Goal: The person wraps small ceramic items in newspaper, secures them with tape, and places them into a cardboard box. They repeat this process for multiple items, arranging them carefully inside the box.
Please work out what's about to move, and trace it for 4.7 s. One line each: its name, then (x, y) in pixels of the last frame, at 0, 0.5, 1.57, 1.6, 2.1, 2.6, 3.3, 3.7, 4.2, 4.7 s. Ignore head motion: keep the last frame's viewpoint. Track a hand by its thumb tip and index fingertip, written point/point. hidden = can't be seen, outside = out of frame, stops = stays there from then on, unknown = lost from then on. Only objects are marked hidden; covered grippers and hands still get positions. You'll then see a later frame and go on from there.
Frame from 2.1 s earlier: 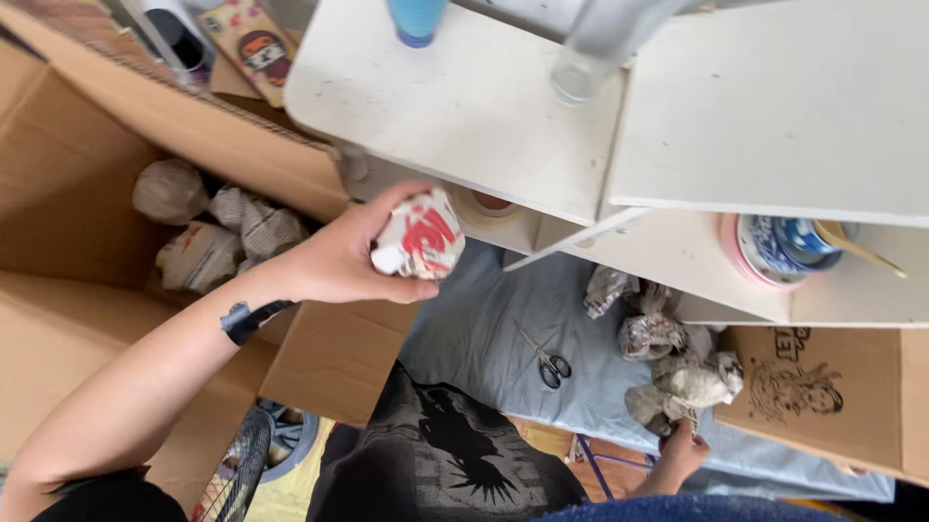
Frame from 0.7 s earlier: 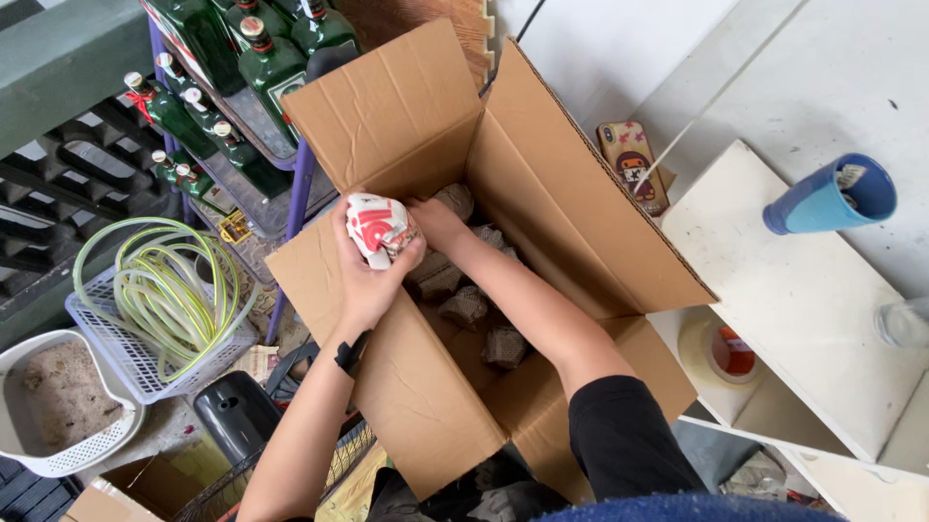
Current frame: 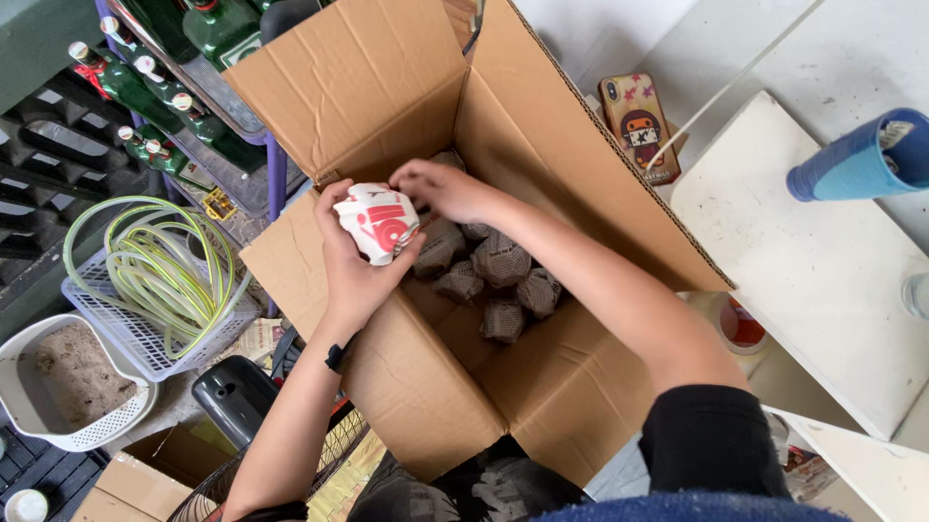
white and red paper-wrapped bundle: (377, 222) (407, 256) (422, 288) stops
newspaper-wrapped bundle: outside outside outside outside outside outside outside outside outside (712, 401)
left hand: (421, 237)/(347, 181) (383, 224)/(329, 180) (377, 211)/(369, 208) (375, 211)/(366, 209) (400, 295)/(421, 211) (399, 291)/(415, 209) (462, 317)/(471, 216) (583, 463)/(616, 454) (642, 485)/(669, 437) (587, 345)/(602, 269)
right hand: (394, 184)/(382, 185) (413, 277)/(393, 228) (508, 311)/(502, 279) (542, 315)/(542, 283) outside outside outside (603, 499)/(594, 479) (625, 511)/(660, 445) (585, 352)/(630, 276)

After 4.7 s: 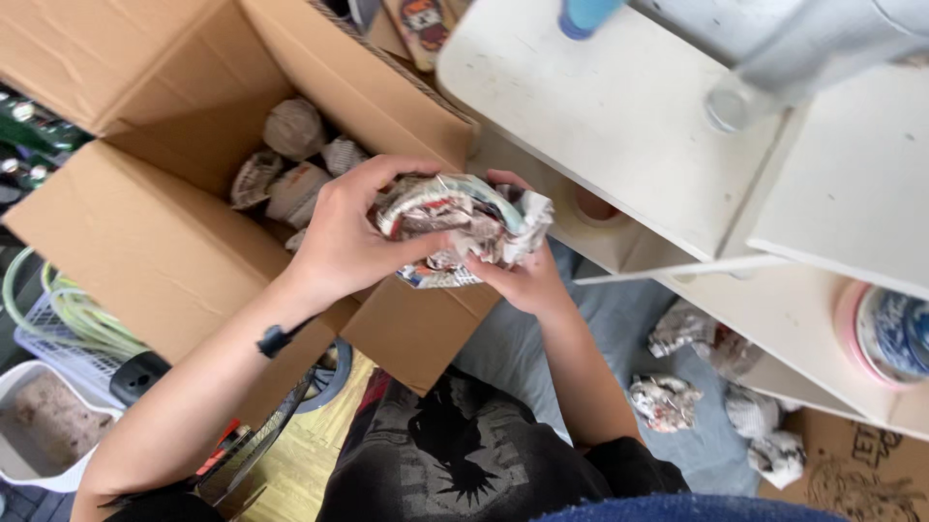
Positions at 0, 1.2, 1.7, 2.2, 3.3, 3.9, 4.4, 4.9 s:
newspaper-wrapped bundle: (457, 228) (387, 311) (335, 266) stops
newspaper-wrapped bundle with red marks: (665, 402) (665, 402) (665, 402) (629, 401) (380, 222) (417, 264) hidden hidden
newspaper-wrapped bundle: (752, 412) (752, 412) (752, 412) (752, 412) (752, 412) (752, 412) (752, 412) (719, 417)
left hand: (437, 244)/(431, 163) (401, 320)/(404, 293) (360, 214)/(352, 203) (410, 254)/(394, 215) (410, 252)/(378, 182) (418, 303)/(442, 256) (338, 264)/(366, 230) (305, 186)/(320, 169)
right hand: (465, 262)/(495, 177) (401, 261)/(397, 235) (631, 363)/(644, 363) (624, 384)/(657, 395) (476, 280)/(462, 263) (460, 290)/(443, 272) (519, 311)/(522, 293) (693, 413)/(737, 433)

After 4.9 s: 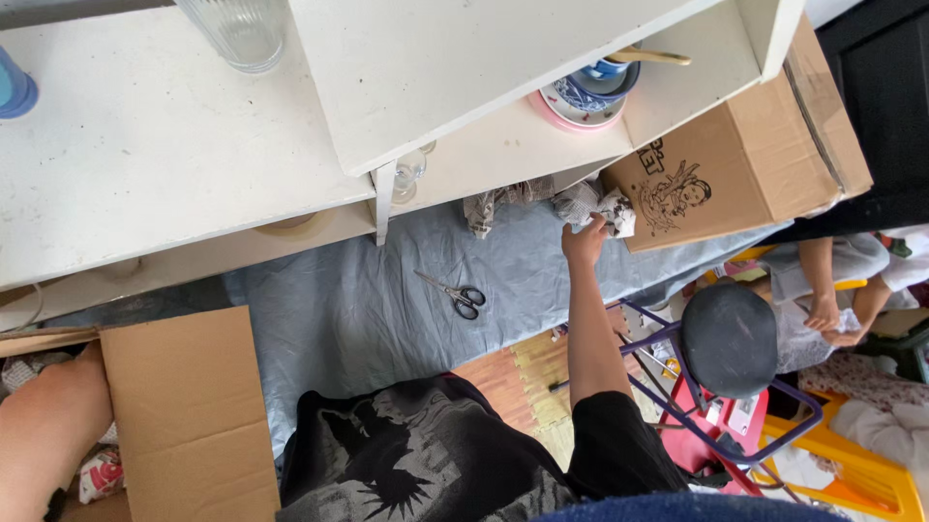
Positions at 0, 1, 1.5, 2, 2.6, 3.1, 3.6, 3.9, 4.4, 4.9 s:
newspaper-wrapped bundle: (578, 204) (546, 240) (542, 244) (537, 248) (502, 246) (490, 277) (271, 354) outside (180, 408) (83, 451)
newspaper-wrapped bundle: (617, 215) (617, 215) (622, 230) (568, 235) (518, 231) (511, 241) (343, 309) (68, 414) (155, 346) (145, 336)
left hand: (88, 398)/(84, 369) (110, 383)/(108, 366) (69, 394)/(78, 377) (74, 391)/(77, 382) (101, 384)/(98, 370) (140, 361)/(121, 330) (363, 350)/(296, 268) (100, 394)/(52, 339) (221, 400)/(230, 349) (202, 293)/(199, 302)
right hand: (565, 216)/(599, 200) (535, 259)/(548, 213) (597, 233)/(650, 213) (568, 232)/(557, 224) (503, 231)/(521, 229) (520, 233)/(504, 227) (441, 237)/(384, 235) (195, 336)/(132, 282) (231, 315)/(204, 270) (220, 311)/(207, 255)

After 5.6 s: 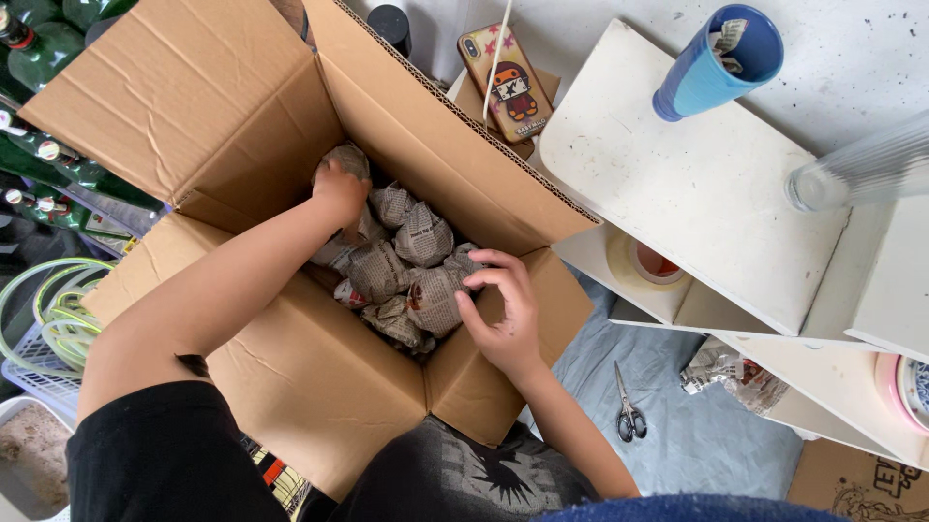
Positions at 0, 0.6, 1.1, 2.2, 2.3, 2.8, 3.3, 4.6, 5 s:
long newspaper-wrapped bundle: (710, 367) (710, 367) (710, 367) (710, 367) (701, 383) (634, 390) (522, 326) hidden hidden
left hand: (356, 238)/(359, 180) (333, 231)/(361, 201) (392, 313)/(407, 244) (389, 347)/(398, 275) (383, 339)/(390, 267) (410, 353)/(409, 276) (255, 199)/(226, 176) (361, 220)/(362, 193) (461, 280)/(452, 201)
right hand: (460, 293)/(473, 282) (432, 308)/(441, 303) (538, 281)/(539, 278) (634, 357)/(643, 361) (658, 359)/(684, 383) (600, 394)/(607, 380) (543, 331)/(524, 277) (344, 292)/(340, 287) (619, 357)/(628, 342)

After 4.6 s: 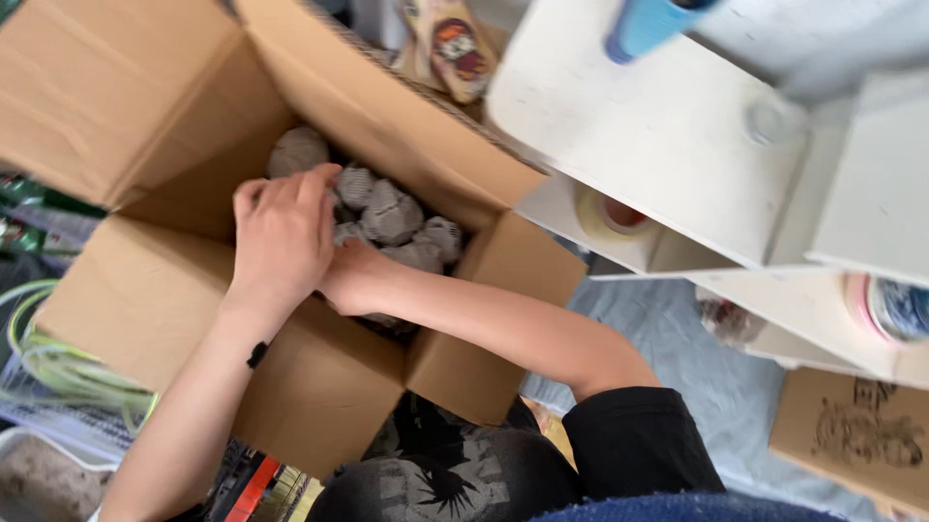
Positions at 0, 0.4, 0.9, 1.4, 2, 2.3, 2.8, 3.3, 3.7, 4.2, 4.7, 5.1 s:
round newspaper-wrapped bundle: hidden hidden hidden hidden (738, 370) (699, 399) (627, 286) (362, 251) (376, 241) (342, 277) (336, 284) (330, 291)
tall blue ceramic cup: (653, 25) (653, 25) (653, 25) (653, 25) (653, 25) (653, 25) (653, 25) (653, 25) (653, 25) (653, 25) outside (677, 183)
left hand: (328, 205)/(325, 177) (440, 255)/(421, 175) (346, 224)/(333, 178) (347, 228)/(330, 186) (363, 250)/(343, 201) (441, 248)/(427, 183) (474, 320)/(460, 267) (288, 253)/(264, 243) (295, 260)/(276, 248) (258, 245)/(249, 241) (397, 275)/(391, 250) (567, 249)/(565, 130)
right hand: (325, 282)/(321, 277) (605, 311)/(612, 296) (724, 344)/(748, 359) (727, 329)/(711, 331) (733, 342)/(728, 353) (699, 386)/(690, 407) (633, 303)/(643, 259) (387, 252)/(353, 224) (388, 292)/(347, 269) (360, 283)/(316, 236) (598, 30)/outside (614, 218)/(664, 214)

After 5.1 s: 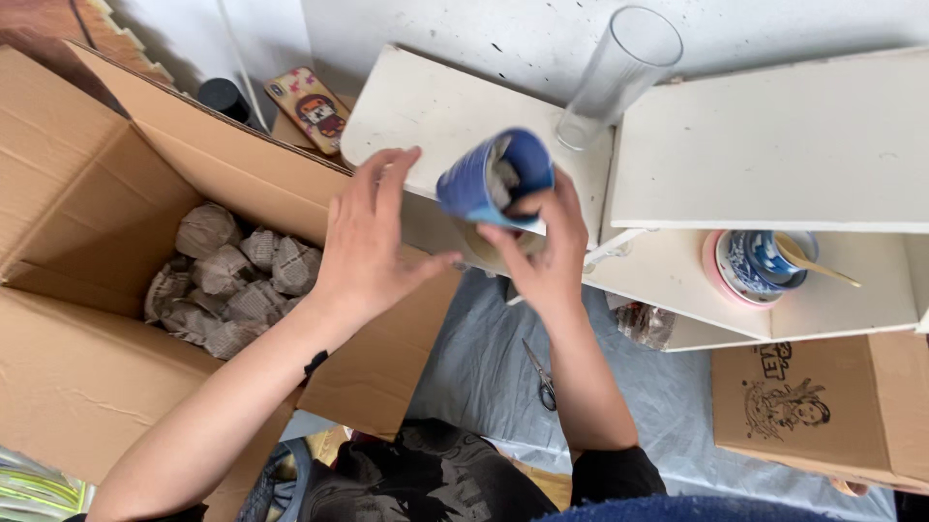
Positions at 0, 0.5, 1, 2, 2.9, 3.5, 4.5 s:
tall blue ceramic cup: (495, 178) (530, 340) (474, 334) (437, 321) (444, 328) stops
newspaper sheet with orange headline: hidden hidden hidden hidden (466, 379) (392, 349) (382, 352)
bunch of newspaper sheets: hidden (641, 320) (641, 320) (641, 320) (641, 320) (641, 320) (595, 367)
left hand: (449, 262)/(411, 157) (448, 383)/(470, 321) (412, 336)/(422, 321) (449, 337)/(407, 295) (472, 407)/(455, 363) (372, 345)/(361, 332) (353, 343)/(343, 339)
right hand: (485, 229)/(523, 218) (508, 371)/(543, 365) (454, 343)/(490, 316) (531, 349)/(543, 330) (465, 392)/(470, 383) (563, 348)/(569, 336) (607, 369)/(597, 354)

